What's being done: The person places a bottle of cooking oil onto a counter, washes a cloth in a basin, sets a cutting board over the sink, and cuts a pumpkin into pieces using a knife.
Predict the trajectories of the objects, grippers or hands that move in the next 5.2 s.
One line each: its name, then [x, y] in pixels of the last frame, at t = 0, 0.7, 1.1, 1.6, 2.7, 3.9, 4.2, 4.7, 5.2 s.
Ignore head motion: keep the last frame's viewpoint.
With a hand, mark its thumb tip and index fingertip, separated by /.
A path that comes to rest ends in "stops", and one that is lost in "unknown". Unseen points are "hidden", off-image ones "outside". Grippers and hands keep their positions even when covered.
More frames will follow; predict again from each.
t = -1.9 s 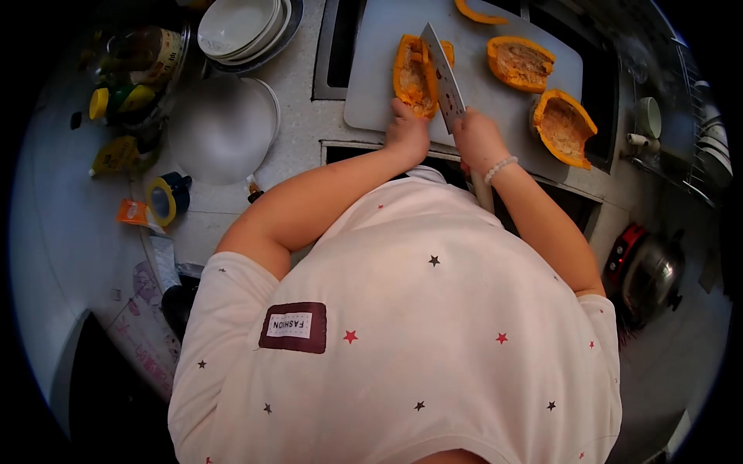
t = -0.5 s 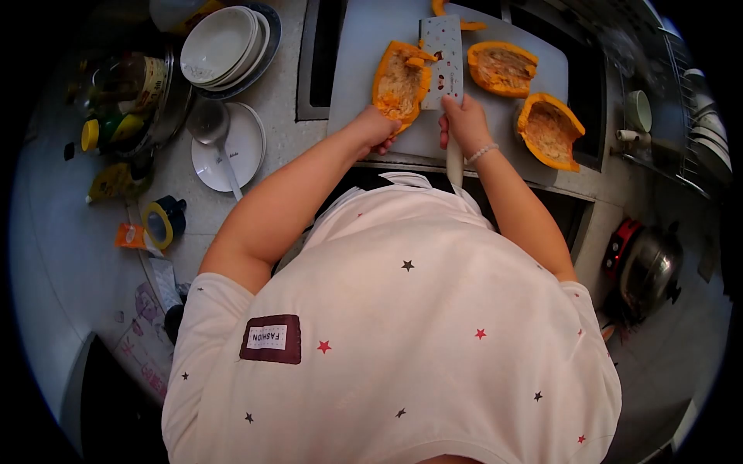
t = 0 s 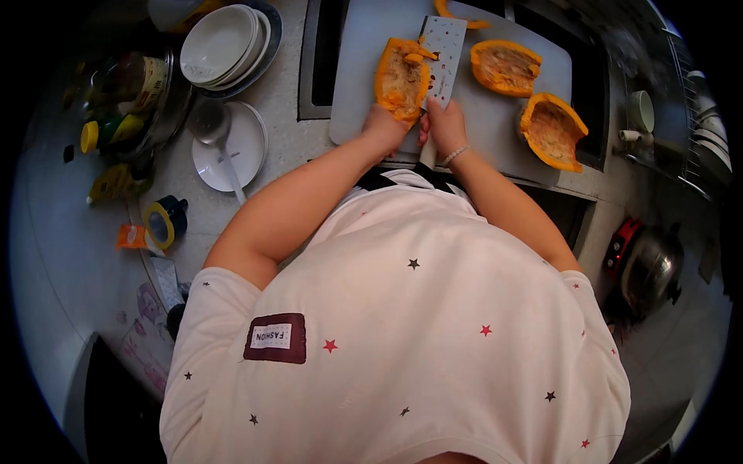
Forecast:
patterned cleaver knife: [441, 70] [447, 48] [456, 55] [444, 38] [471, 39] [428, 27] [417, 23] [389, 12] [431, 23]
orange pumpkin wedge: [402, 80] [405, 80] [408, 77] [402, 76] [406, 72] [403, 61] [402, 60] [394, 62] [403, 63]
left hand: [406, 122]/[400, 121] [399, 122]/[397, 121] [394, 113]/[396, 106] [392, 103]/[388, 94] [374, 59]/[355, 64] [374, 68]/[361, 36] [374, 63]/[359, 36] [378, 64]/[358, 37] [376, 66]/[351, 49]
right hand: [427, 96]/[426, 105] [446, 82]/[449, 90] [453, 80]/[451, 88] [438, 61]/[437, 78] [473, 68]/[470, 73] [439, 51]/[451, 65] [431, 47]/[446, 59] [411, 40]/[428, 48] [445, 47]/[458, 58]

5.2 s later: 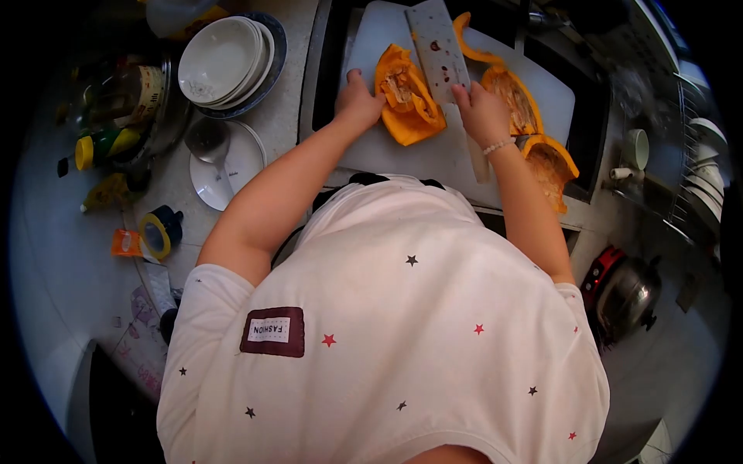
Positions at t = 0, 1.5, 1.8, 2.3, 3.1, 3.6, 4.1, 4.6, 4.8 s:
patterned cleaver knife: [442, 60] [428, 60] [441, 71] [424, 89] [434, 74] [416, 68] [434, 46] [429, 51] [438, 49]
orange pumpkin wedge: [407, 96] [386, 67] [393, 87] [412, 109] [403, 105] [415, 105] [395, 108] [390, 94] [390, 86]
left hand: [381, 97]/[356, 75] [394, 104]/[376, 80] [376, 114]/[374, 93] [405, 107]/[398, 115] [389, 111]/[390, 114] [411, 113]/[404, 110] [375, 80]/[370, 70] [369, 88]/[350, 71] [370, 75]/[354, 62]
right hand: [453, 89]/[464, 98] [422, 78]/[416, 94] [441, 89]/[436, 97] [448, 143]/[449, 128] [442, 111]/[445, 111] [435, 115]/[439, 101] [462, 81]/[465, 78] stops

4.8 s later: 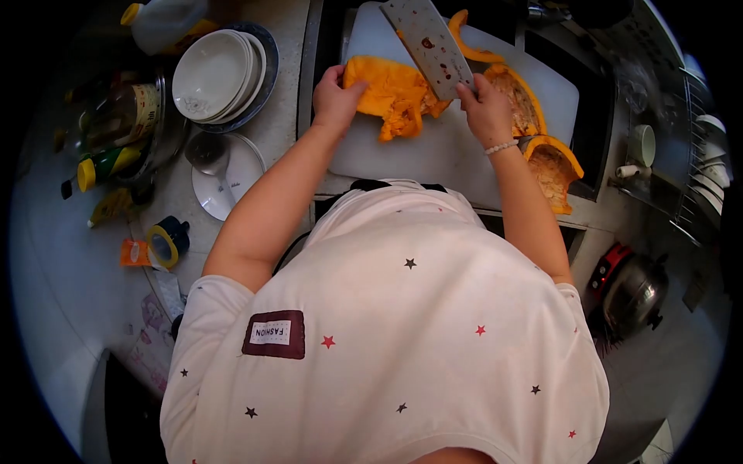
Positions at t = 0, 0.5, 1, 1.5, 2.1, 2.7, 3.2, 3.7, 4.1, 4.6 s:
patterned cleaver knife: [433, 51] [445, 52] [444, 50] [423, 56] [417, 60] [396, 58] [382, 69] [413, 56] [410, 56] [405, 58]
clump of pumpkin pulp: hidden hidden hidden hidden [391, 120] [391, 120] [391, 120] [412, 120] [409, 122] [382, 148]
left hand: [365, 81]/[348, 68] [372, 74]/[356, 62] [372, 73]/[360, 58] [373, 73]/[361, 58] [366, 69]/[366, 70] [367, 68]/[368, 67] [363, 74]/[364, 65] [407, 117]/[397, 97] [416, 124]/[412, 112] [397, 157]/[394, 146]
right hand: [458, 86]/[466, 85] [457, 87]/[466, 94] [457, 85]/[468, 92] [445, 89]/[456, 90] [433, 94]/[439, 93] [426, 98]/[441, 98] [412, 100]/[422, 96] [428, 94]/[437, 95] [427, 93]/[440, 91] [427, 89]/[440, 87]

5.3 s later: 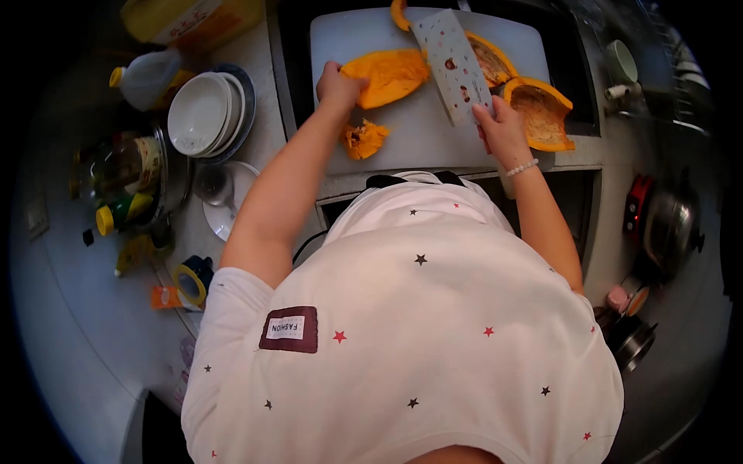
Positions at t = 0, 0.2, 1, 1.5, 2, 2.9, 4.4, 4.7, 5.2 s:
patterned cleaver knife: [455, 72] [465, 103] [441, 100] [444, 106] [461, 92] [454, 95] [436, 85] [434, 86] [443, 97]
orange pumpkin wedge: [387, 77] [387, 77] [387, 80] [393, 77] [404, 73] [398, 74] [378, 86] [378, 86] [386, 78]
left hand: [366, 82]/[346, 72] [371, 92]/[353, 78] [374, 97]/[354, 85] [368, 80]/[358, 56] [402, 71]/[402, 65] [386, 90]/[386, 85] [372, 119]/[370, 114] [357, 121]/[349, 120] [355, 83]/[345, 84]
right hand: [474, 108]/[478, 114] [484, 132]/[493, 138] [457, 125]/[460, 132] [475, 138]/[486, 139] [482, 127]/[492, 131] [475, 119]/[478, 124] [463, 115]/[473, 119] [461, 116]/[471, 119] [473, 121]/[483, 125]

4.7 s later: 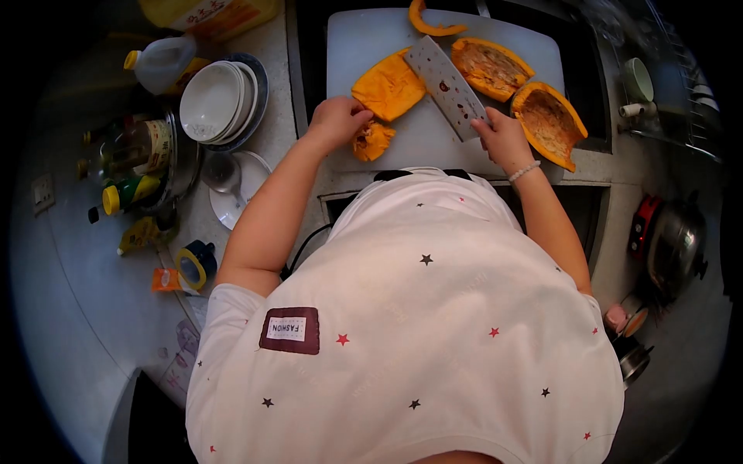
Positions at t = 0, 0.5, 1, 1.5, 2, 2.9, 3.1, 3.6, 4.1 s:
patterned cleaver knife: [447, 90] [455, 102] [525, 117] [526, 116] [503, 109] [439, 82] [418, 106] [505, 126] [518, 129]
orange pumpkin wedge: [390, 86] [399, 79] [412, 68] [371, 40] [371, 40] [372, 39] [372, 39] [372, 39] [365, 32]
clump of pumpkin pulp: [373, 140] [373, 140] [373, 140] [373, 140] [373, 140] [381, 135] [392, 136] [414, 129] [414, 129]
left hand: [368, 119]/[360, 117] [369, 82]/[359, 81] [374, 65]/[365, 58] [354, 58]/[349, 65] [357, 79]/[363, 57] [372, 107]/[340, 94] [385, 97]/[364, 83] [448, 68]/[467, 48] [367, 50]/[369, 35]
right hand: [472, 122]/[482, 126] [484, 128]/[494, 133] [533, 154]/[529, 151] [537, 153]/[533, 153] [524, 147]/[526, 149] [473, 112]/[464, 104] [464, 126]/[454, 117] [526, 169]/[528, 158] [534, 174]/[535, 164]

